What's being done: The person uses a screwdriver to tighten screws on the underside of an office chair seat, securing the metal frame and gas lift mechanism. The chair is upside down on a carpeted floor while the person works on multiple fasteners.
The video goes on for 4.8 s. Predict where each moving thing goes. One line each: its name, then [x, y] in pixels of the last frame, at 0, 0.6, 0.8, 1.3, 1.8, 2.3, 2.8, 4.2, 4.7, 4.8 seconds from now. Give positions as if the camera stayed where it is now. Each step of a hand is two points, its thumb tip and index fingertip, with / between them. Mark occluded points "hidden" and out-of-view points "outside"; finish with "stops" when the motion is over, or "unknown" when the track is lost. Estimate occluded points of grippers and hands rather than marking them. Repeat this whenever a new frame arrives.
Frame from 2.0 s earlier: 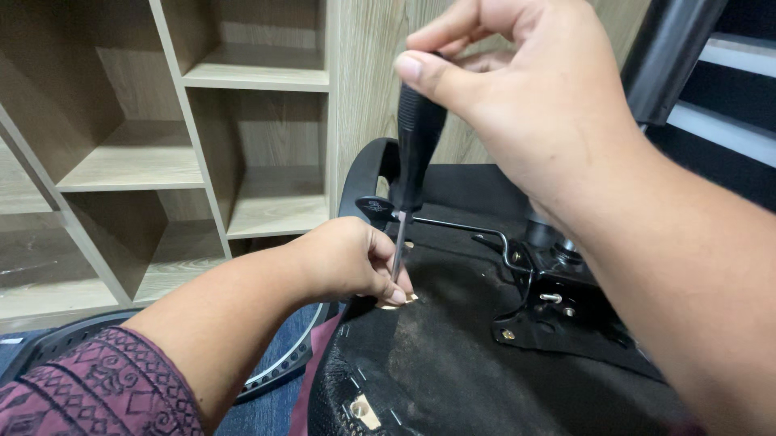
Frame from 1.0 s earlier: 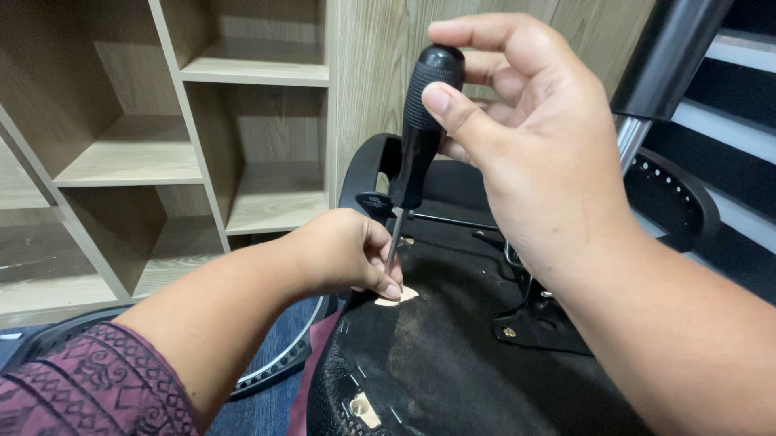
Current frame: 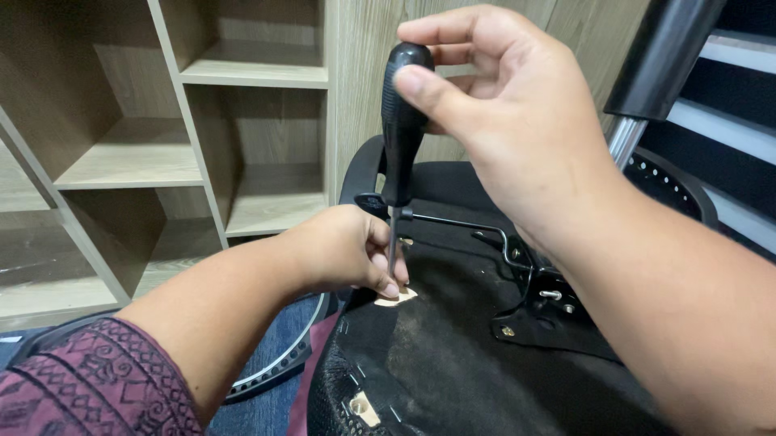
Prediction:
left hand: [395, 297]/[402, 280] [400, 286]/[405, 275] [399, 293]/[405, 277] [404, 282]/[400, 270] [400, 282]/[394, 267] [397, 283]/[396, 269] [386, 298]/[394, 281] [389, 302]/[385, 280] stops
right hand: [407, 81]/[402, 41] [414, 104]/[427, 41] [420, 96]/[420, 38] [400, 110]/[407, 12] [398, 132]/[409, 24] [389, 141]/[388, 30] [386, 135]/[394, 33] [387, 120]/[401, 30] stops

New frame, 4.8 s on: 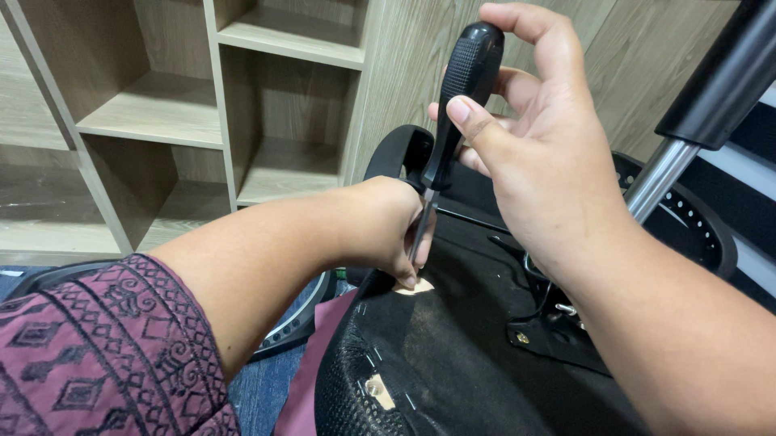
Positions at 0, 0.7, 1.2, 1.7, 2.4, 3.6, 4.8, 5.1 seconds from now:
black-handled screwdriver: [445, 145] [435, 144] [443, 145] [452, 149] [439, 159] [390, 124] [389, 141] [406, 142]
left hand: [408, 290]/[408, 265] [407, 290]/[412, 267] [395, 275]/[414, 258] [469, 117]/[452, 101] [493, 141]/[471, 100] [394, 60]/[391, 59] [385, 81]/[391, 54] [420, 92]/[406, 76]
right hand: [453, 105]/[488, 13] [474, 51]/[464, 24] [478, 47]/[469, 33] [454, 57]/[472, 49] [462, 68]/[461, 55] [410, 288]/[408, 278] stops

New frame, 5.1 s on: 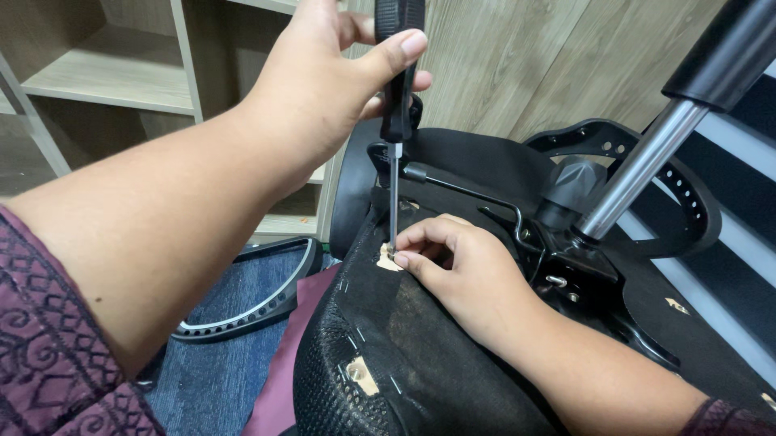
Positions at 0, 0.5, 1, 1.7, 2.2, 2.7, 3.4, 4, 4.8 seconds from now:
black-handled screwdriver: [396, 103] [394, 101] [399, 102] [412, 104] [408, 101] [384, 108] [428, 99] [419, 101] [413, 99]
small metal screw: [392, 254] [393, 252] [393, 252] [393, 253] [398, 250] [402, 250] [404, 247] [408, 250] hidden
left hand: [414, 41]/[397, 24] [411, 2]/[404, 19] outside/[406, 35] outside/[413, 8] outside [391, 32]/outside [458, 44]/outside outside outside
right hand: [401, 259]/[399, 252] [402, 258]/[400, 254] [401, 257]/[401, 254] [400, 258]/[401, 251] [402, 256]/[409, 244] [405, 254]/[410, 248] [406, 244]/[401, 238] [406, 243]/[405, 249] [402, 249]/[405, 255]

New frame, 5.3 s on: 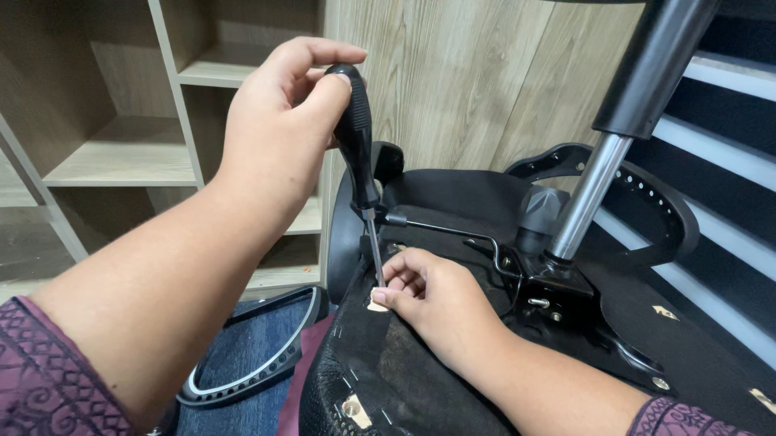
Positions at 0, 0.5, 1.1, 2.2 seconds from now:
left hand: [349, 76]/[364, 54] [360, 94]/[353, 46] [394, 92]/[372, 64] [356, 95]/[352, 57]

